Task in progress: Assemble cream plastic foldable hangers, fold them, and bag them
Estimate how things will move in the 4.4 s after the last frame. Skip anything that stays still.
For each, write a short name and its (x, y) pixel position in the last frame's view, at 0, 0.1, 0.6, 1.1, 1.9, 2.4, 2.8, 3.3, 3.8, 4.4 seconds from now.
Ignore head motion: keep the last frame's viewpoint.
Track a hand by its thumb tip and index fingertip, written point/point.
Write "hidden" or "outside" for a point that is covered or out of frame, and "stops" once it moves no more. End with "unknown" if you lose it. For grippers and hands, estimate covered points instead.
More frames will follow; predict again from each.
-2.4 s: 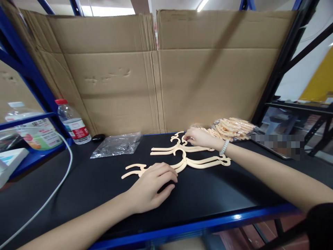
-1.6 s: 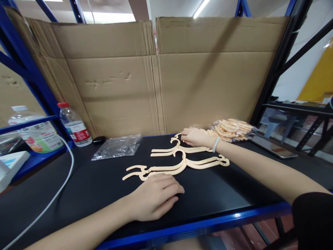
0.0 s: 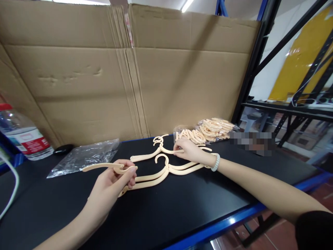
cream foldable hanger: (162, 149) (161, 144) (166, 135) (170, 144) (173, 148) (172, 148) (173, 148) (171, 150) (171, 151) (169, 154)
cream hanger end piece: (109, 166) (109, 166) (107, 166) (105, 160) (112, 162) (114, 160) (116, 159) (118, 161) (116, 162) (115, 163)
left hand: (139, 166)/(134, 169) (138, 165)/(135, 169) (139, 166)/(135, 167) (132, 163)/(130, 162) (136, 162)/(132, 164) (130, 160)/(128, 163) (128, 161)/(125, 166) (130, 165)/(125, 170) (128, 167)/(123, 170) (130, 169)/(122, 172)
right hand: (175, 152)/(176, 153) (175, 149)/(176, 150) (181, 142)/(177, 140) (182, 151)/(182, 153) (182, 151)/(180, 152) (183, 150)/(181, 151) (183, 152)/(180, 151) (182, 154)/(180, 154) (182, 155)/(179, 154) (182, 158)/(178, 157)

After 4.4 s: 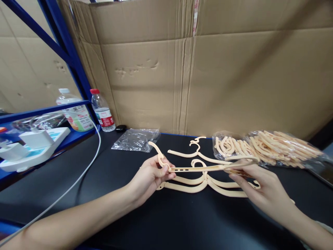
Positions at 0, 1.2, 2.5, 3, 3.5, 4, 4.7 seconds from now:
cream foldable hanger: (221, 167) (220, 153) (207, 176) stops
cream hanger end piece: (159, 153) (158, 164) (156, 177) (153, 182) stops
left hand: (174, 166)/(167, 167) (197, 246)/outside (187, 216)/(198, 210) (187, 214)/(199, 212) (186, 212)/(197, 211) (188, 212)/(198, 213) (187, 210)/(197, 214)
right hand: (234, 174)/(227, 172) (235, 171)/(232, 169) (230, 184)/(226, 184) outside/(316, 149) unknown

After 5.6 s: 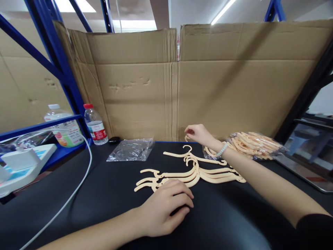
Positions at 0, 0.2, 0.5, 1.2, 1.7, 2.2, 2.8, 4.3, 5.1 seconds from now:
cream foldable hanger: (189, 153) (189, 153) (189, 153) (190, 154) (195, 137) (207, 156) (211, 157) (209, 164) (206, 148)
cream hanger end piece: (188, 137) (184, 145) (175, 172) (153, 151) (147, 148) (155, 150) (160, 151) (154, 155) (151, 162)
left hand: (186, 209)/(196, 211) (189, 206)/(197, 196) (186, 182)/(185, 175) (168, 158)/(167, 159) (164, 154)/(161, 154) (167, 156)/(163, 159) (170, 159)/(166, 161) (168, 164)/(160, 165) (168, 163)/(163, 165)
right hand: (189, 134)/(185, 135) (192, 142)/(192, 141) (189, 174)/(193, 171) (202, 158)/(203, 160) (209, 147)/(210, 147) (221, 162)/(217, 158) (224, 162)/(219, 159) (221, 167)/(217, 166) (221, 165)/(216, 160)

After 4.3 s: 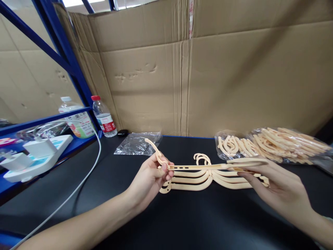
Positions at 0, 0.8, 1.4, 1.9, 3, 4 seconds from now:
cream foldable hanger: (225, 166) (222, 147) (211, 172) (212, 181) (209, 172) (209, 168)
cream hanger end piece: (158, 153) (154, 160) (153, 192) (154, 185) (154, 178) (157, 169)
left hand: (174, 164)/(165, 164) (174, 162)/(169, 164) (200, 237)/(224, 238) (199, 240)/(219, 232) (195, 230)/(204, 185) (195, 223)/(212, 193)
right hand: (243, 172)/(238, 170) (242, 169)/(236, 163) (236, 182)/(231, 183) (242, 191)/(236, 194) (225, 181)/(219, 163) (223, 178)/(217, 160)

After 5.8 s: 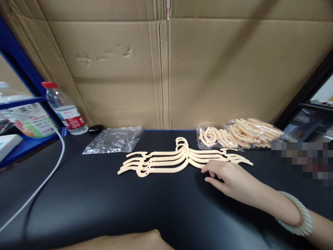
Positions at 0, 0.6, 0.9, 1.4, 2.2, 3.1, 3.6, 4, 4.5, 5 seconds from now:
cream foldable hanger: (188, 160) (188, 160) (188, 160) (188, 161) (190, 154) (192, 149) (189, 150) (181, 140) stops
cream hanger end piece: (135, 168) (134, 168) (134, 169) (134, 169) (138, 169) (154, 146) (159, 161) (155, 155) stops
right hand: (209, 177)/(203, 175) (214, 168)/(210, 168) (214, 168)/(210, 169) (212, 169)/(209, 170) (211, 165)/(213, 167) (213, 159)/(210, 157) (213, 163)/(206, 158) (223, 153)/(218, 150) (224, 152)/(218, 150) (215, 155)/(210, 145)

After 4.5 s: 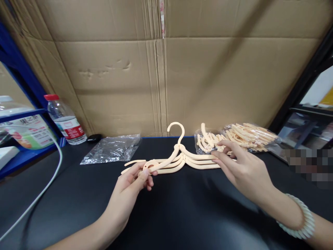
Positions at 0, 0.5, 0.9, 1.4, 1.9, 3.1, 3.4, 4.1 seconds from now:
cream foldable hanger: (178, 147) (179, 148) (184, 157) (186, 203) (181, 213) (180, 219) (182, 210) (182, 208)
cream hanger end piece: (153, 163) (153, 164) (149, 166) (166, 180) (172, 186) (176, 187) (178, 186) (179, 184)
left hand: (153, 167)/(157, 164) (153, 166)/(157, 165) (156, 170)/(153, 171) (168, 180)/(168, 185) (172, 188)/(171, 188) (176, 194)/(174, 178) (172, 194)/(177, 185) (160, 189)/(168, 184)
right hand: (221, 158)/(215, 156) (213, 161)/(207, 151) (211, 159)/(206, 151) (203, 172)/(206, 162) (201, 217)/(184, 201) (197, 230)/(176, 194) (195, 216)/(177, 182) (223, 152)/(219, 152)

